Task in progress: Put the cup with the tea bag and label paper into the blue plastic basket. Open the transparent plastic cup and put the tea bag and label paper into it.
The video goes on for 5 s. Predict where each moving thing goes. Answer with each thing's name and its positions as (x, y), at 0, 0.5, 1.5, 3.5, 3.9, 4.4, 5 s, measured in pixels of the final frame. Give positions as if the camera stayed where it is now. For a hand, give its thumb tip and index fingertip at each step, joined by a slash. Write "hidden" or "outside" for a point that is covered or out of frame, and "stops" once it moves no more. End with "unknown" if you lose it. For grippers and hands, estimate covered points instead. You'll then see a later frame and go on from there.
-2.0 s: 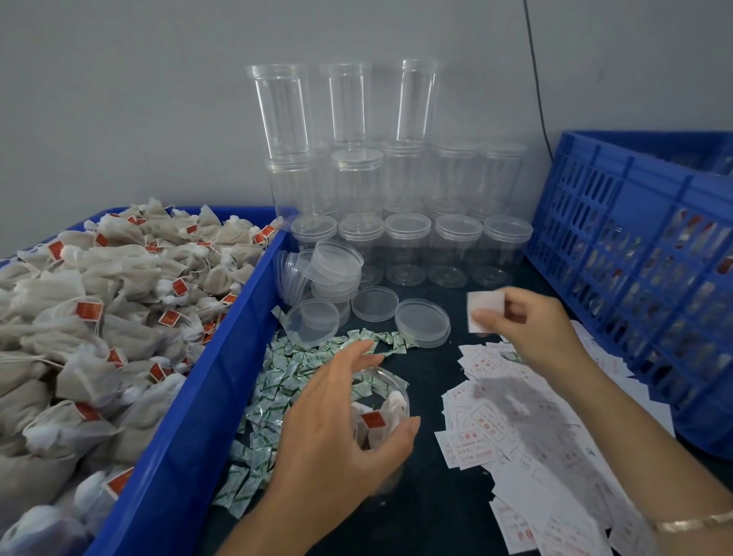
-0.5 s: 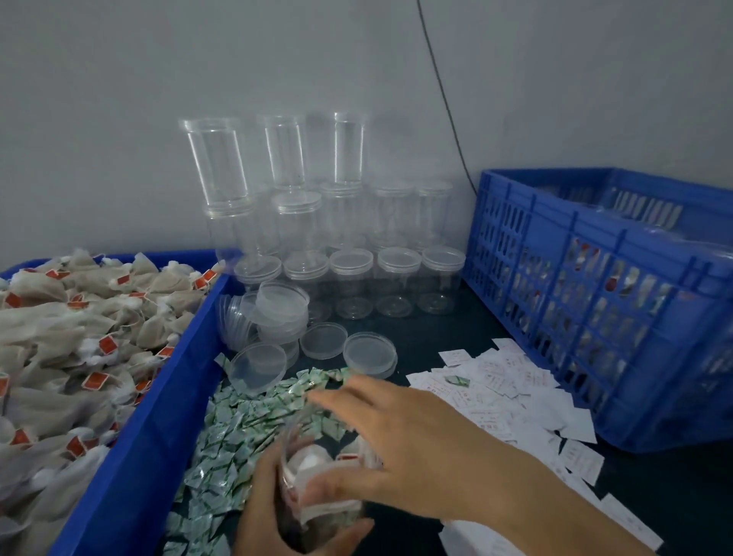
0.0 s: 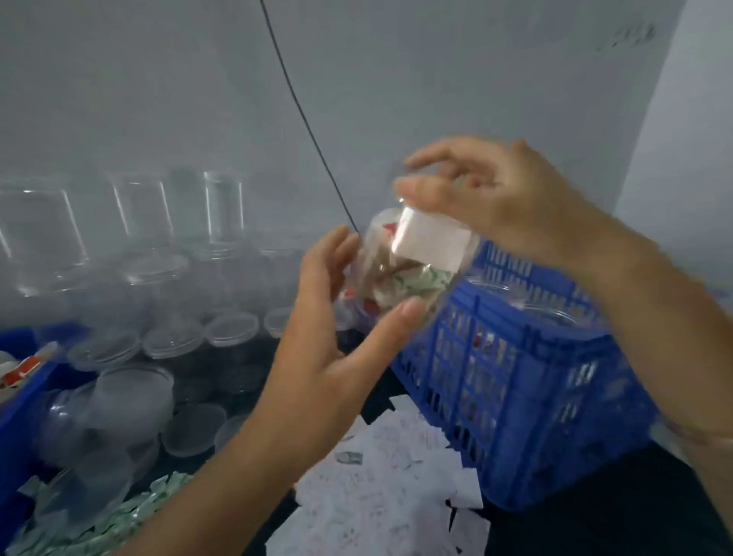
transparent plastic cup: (415, 258) (521, 227) (569, 313) hidden hidden hidden hidden
white label paper: (432, 238) (519, 225) hidden hidden hidden hidden hidden
left hand: (417, 306)/(362, 225) (507, 285)/(510, 263) (448, 362)/(441, 315) outside outside outside outside
right hand: (399, 176)/(395, 164) (494, 202)/(515, 185) (518, 253)/(537, 274) outside outside outside outside

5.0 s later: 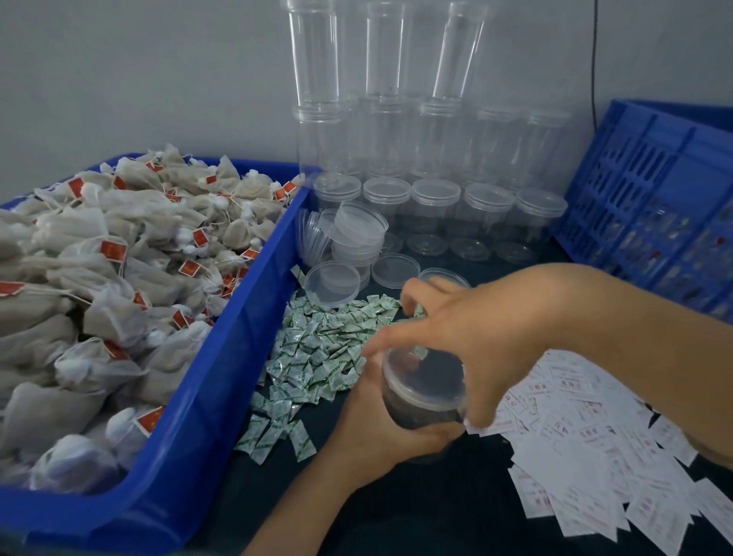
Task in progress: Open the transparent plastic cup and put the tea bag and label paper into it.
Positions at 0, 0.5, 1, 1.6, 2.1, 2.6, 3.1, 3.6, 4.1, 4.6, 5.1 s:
transparent plastic cup: (424, 401) (426, 393) (429, 385) (433, 386) (404, 392) stops
clear round plastic lid: (426, 370) (439, 310) (509, 263) (495, 285) stops
tea bag with red tag: hidden hidden hidden hidden hidden hidden (243, 223) (398, 412) (407, 406) stops
tea bag with red tag: hidden hidden hidden hidden hidden hidden hidden hidden hidden (237, 237) (365, 270)
left hand: (458, 434)/(417, 349) (458, 432)/(423, 353) (466, 430)/(422, 349) (458, 432)/(412, 328) (246, 208)/(260, 203) (245, 296)/(243, 261) (268, 210)/(259, 215) (381, 275)/(385, 263) (245, 308)/(237, 328) (249, 252)/(236, 224) (383, 289)/(372, 254)
right hand: (462, 440)/(362, 357) (443, 384)/(386, 293) (484, 268)/(519, 260) (426, 393)/(435, 339) (366, 463)/(415, 343) (363, 460)/(415, 345) (368, 463)/(418, 345) (367, 449)/(418, 340) (369, 454)/(419, 345) (368, 458)/(419, 344) (371, 453)/(421, 344)

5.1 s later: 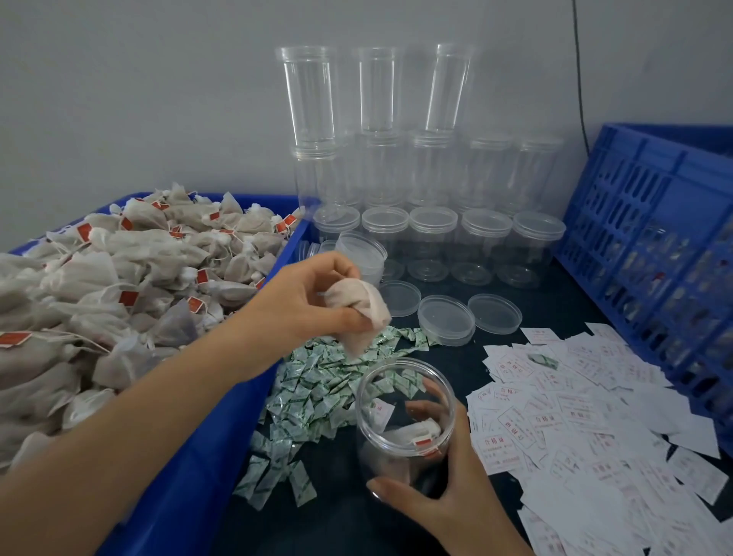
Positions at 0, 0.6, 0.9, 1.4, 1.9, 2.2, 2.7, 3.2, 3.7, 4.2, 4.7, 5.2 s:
tea bag with red tag: (407, 447) (396, 467) (398, 468) (398, 465) (403, 470) (404, 470) (402, 468) (403, 469) hidden hidden hidden hidden
tea bag with red tag: (357, 310) (412, 431) (412, 429) (413, 428) hidden hidden hidden hidden hidden hidden hidden hidden
tea bag with red tag: hidden (214, 316) (216, 322) (318, 272) (403, 418) (403, 416) (403, 415) (419, 424) hidden hidden hidden hidden
tea bag with red tag: hidden hidden hidden hidden hidden hidden (221, 311) (390, 395) (398, 432) (398, 429) (402, 455) hidden
tea bag with red tag: hidden hidden hidden hidden hidden hidden hidden hidden (192, 355) (256, 310) (391, 400) (393, 415)
left hand: (375, 329)/(364, 292) (220, 326)/(226, 301) (195, 340)/(200, 314) (329, 261)/(316, 255) (229, 304)/(229, 291) (204, 354)/(193, 352) (230, 329)/(225, 301) (362, 308)/(337, 290) (200, 368)/(187, 365) (286, 333)/(291, 304) (399, 348)/(387, 313) (448, 440)/(412, 356)
right hand: (369, 499)/(419, 380) (363, 499)/(417, 377) (365, 501)/(417, 380) (364, 499)/(419, 377) (364, 501)/(416, 380) (365, 501)/(420, 377) (364, 497)/(419, 377) (361, 494)/(413, 377) (365, 503)/(417, 379) (362, 502)/(419, 377) (362, 500)/(412, 376) (451, 429)/(401, 393)

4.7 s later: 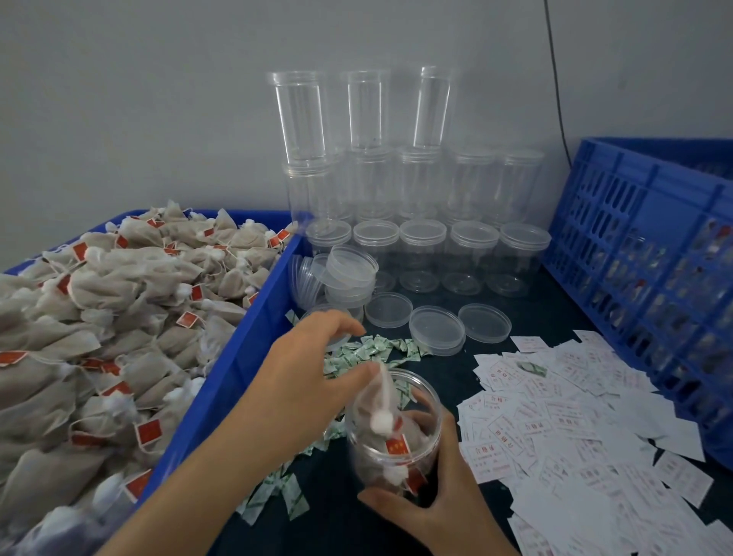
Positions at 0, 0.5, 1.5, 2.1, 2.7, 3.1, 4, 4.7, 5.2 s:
tea bag with red tag: (381, 410) (383, 425) (377, 424) (377, 422) (378, 421) (376, 421) (376, 423) (376, 422) (377, 432)
white label paper: hidden hidden hidden hidden hidden (487, 388) (485, 386) (499, 368) (383, 370)
left hand: (387, 360)/(375, 325) (436, 448)/(400, 367) (427, 444)/(385, 382) (429, 447)/(385, 382) (429, 447)/(387, 384) (428, 446)/(387, 384) (428, 449)/(387, 385) (429, 447)/(385, 384) (431, 442)/(385, 367)
right hand: (354, 512)/(403, 387) (443, 439)/(392, 404) (406, 347)/(406, 340) (473, 413)/(487, 372) (480, 393)/(473, 382) (483, 372)/(484, 375) (483, 373)/(484, 370) (508, 367)/(512, 368) (394, 376)/(392, 365)

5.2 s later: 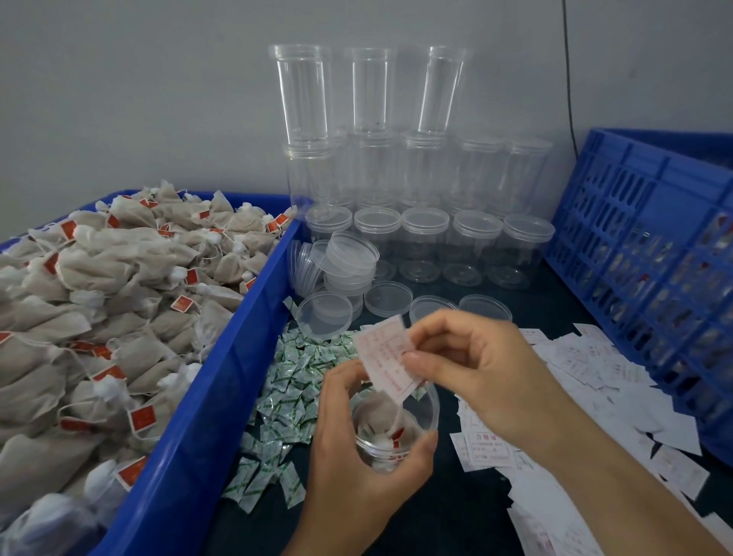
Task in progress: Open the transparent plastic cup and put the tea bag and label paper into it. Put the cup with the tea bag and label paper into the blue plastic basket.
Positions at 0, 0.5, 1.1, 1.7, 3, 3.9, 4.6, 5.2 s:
transparent plastic cup: (391, 426) (381, 423) (386, 423) (388, 423) outside outside outside hidden
white label paper: (388, 359) (375, 420) (372, 412) (377, 412) outside outside outside hidden
white label paper: hidden hidden (400, 419) (521, 399) hidden hidden hidden hidden
left hand: (437, 433)/(390, 356) (434, 447)/(376, 350) (432, 440)/(377, 350) (450, 479)/(372, 354) outside outside outside (418, 173)/(422, 151)
right hand: (400, 366)/(398, 355) (377, 398)/(361, 397) (402, 404)/(352, 371) (513, 391)/(520, 382) outside outside outside (706, 70)/(691, 67)

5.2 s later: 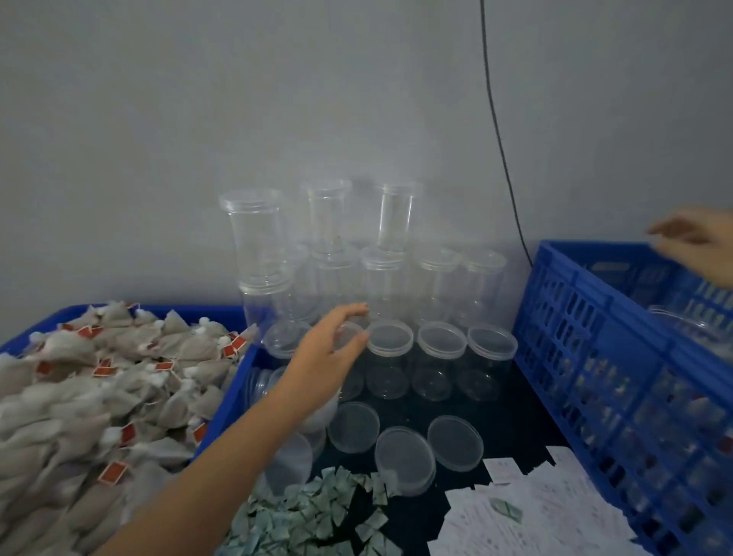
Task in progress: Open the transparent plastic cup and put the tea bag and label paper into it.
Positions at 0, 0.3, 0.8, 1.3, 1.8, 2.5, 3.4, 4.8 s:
transparent plastic cup: (395, 217) (395, 217) (391, 219) (387, 273) (357, 439) (358, 535) (331, 512) outside
clear round plastic lid: (399, 187) (399, 187) (391, 189) (390, 224) (372, 444) (378, 554) (430, 461) (374, 499)
left hand: (368, 332)/(373, 306) (313, 250)/(314, 229) (365, 233)/(358, 217) (406, 286)/(366, 226) (392, 505)/(368, 395) outside/(365, 477) outside/(325, 473) (216, 547)/(228, 488)
right hand: (629, 239)/(614, 240) (394, 240)/(401, 218) (371, 199)/(394, 179) (370, 268)/(400, 193) (331, 472)/(370, 417) outside/(345, 470) (404, 480)/(437, 432) outside

